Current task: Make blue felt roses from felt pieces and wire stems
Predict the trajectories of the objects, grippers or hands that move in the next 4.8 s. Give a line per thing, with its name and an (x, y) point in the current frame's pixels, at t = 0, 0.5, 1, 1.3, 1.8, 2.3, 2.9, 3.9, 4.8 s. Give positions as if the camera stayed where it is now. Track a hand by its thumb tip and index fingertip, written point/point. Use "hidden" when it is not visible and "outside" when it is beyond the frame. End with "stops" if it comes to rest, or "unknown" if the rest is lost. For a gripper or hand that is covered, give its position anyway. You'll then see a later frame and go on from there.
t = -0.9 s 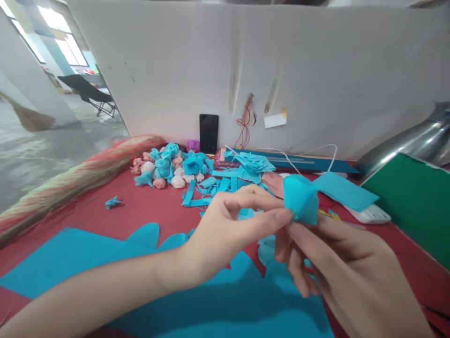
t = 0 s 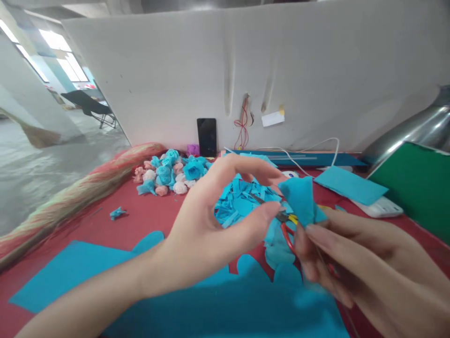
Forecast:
blue felt rose on wire stem: (301, 200) (322, 198) (325, 200) (323, 201) (321, 202) (320, 203) (321, 204) (323, 204) (329, 205)
left hand: (272, 203)/(282, 185) (288, 215)/(301, 223) (294, 218)/(308, 226) (291, 220)/(307, 229) (292, 218)/(305, 229) (286, 220)/(300, 229) (288, 217)/(305, 230) (297, 222)/(288, 230) (331, 248)/(284, 237)
right hand: (300, 229)/(300, 270) (301, 222)/(327, 275) (305, 226)/(323, 278) (303, 225)/(321, 276) (300, 222)/(319, 271) (301, 226)/(318, 278) (303, 228)/(327, 280) (300, 228)/(334, 290) (300, 229)/(330, 281)

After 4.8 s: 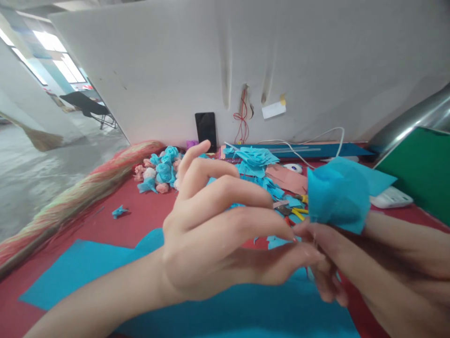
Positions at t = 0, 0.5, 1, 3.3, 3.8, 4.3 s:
blue felt rose on wire stem: (337, 196) (339, 196) (336, 194) hidden (352, 183) (340, 182)
left hand: (340, 245)/(285, 234) (304, 223)/(280, 229) (289, 216)/(292, 220) (298, 216)/(308, 230) (302, 221)/(311, 233) (295, 212)/(308, 220)

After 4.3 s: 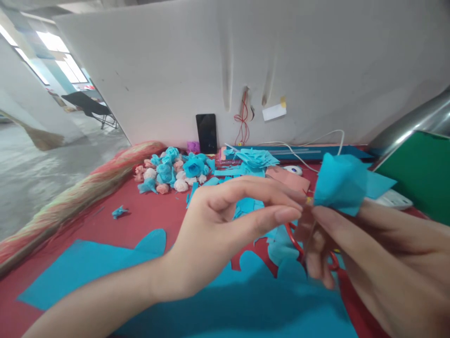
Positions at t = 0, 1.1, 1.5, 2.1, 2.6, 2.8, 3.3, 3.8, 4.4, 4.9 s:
blue felt rose on wire stem: (340, 185) (326, 187) (323, 188) (321, 190) (316, 190) (314, 190) (319, 188) (329, 180) (332, 180) (330, 186)
left hand: (296, 214)/(309, 222) (292, 202)/(304, 212) (291, 202)/(303, 212) (287, 198)/(304, 208) (285, 198)/(294, 208) (282, 197)/(290, 205) (285, 197)/(292, 204) (284, 192)/(289, 201) (302, 207)/(315, 217) (301, 226)/(315, 225)
right hand: (305, 217)/(302, 237) (295, 222)/(287, 226) (291, 230)/(287, 236) (291, 231)/(298, 261) (280, 236)/(278, 251) (279, 232)/(268, 250) (283, 227)/(268, 253) (302, 225)/(299, 275) (300, 228)/(293, 259) (306, 243)/(304, 283)

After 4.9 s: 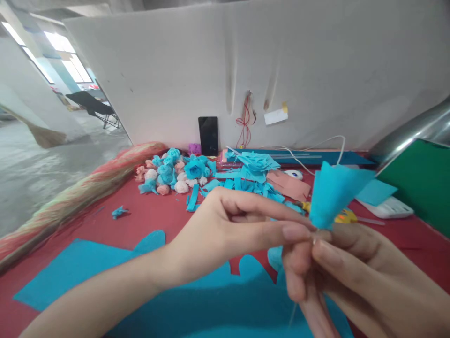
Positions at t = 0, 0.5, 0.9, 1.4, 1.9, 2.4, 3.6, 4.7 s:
blue felt rose on wire stem: (333, 194) (328, 197) (315, 188) (334, 176) (336, 174) (324, 179) (333, 191) (326, 202)
left hand: (304, 233)/(318, 233) (306, 237)/(313, 237) (301, 226)/(311, 230) (297, 220)/(314, 231) unknown
right hand: (309, 251)/(307, 292) (302, 250)/(290, 279) (300, 245)/(310, 259) (315, 235)/(323, 242) (312, 230)/(326, 244) (298, 236)/(305, 238) (290, 236)/(291, 248) (274, 239)/(275, 245)

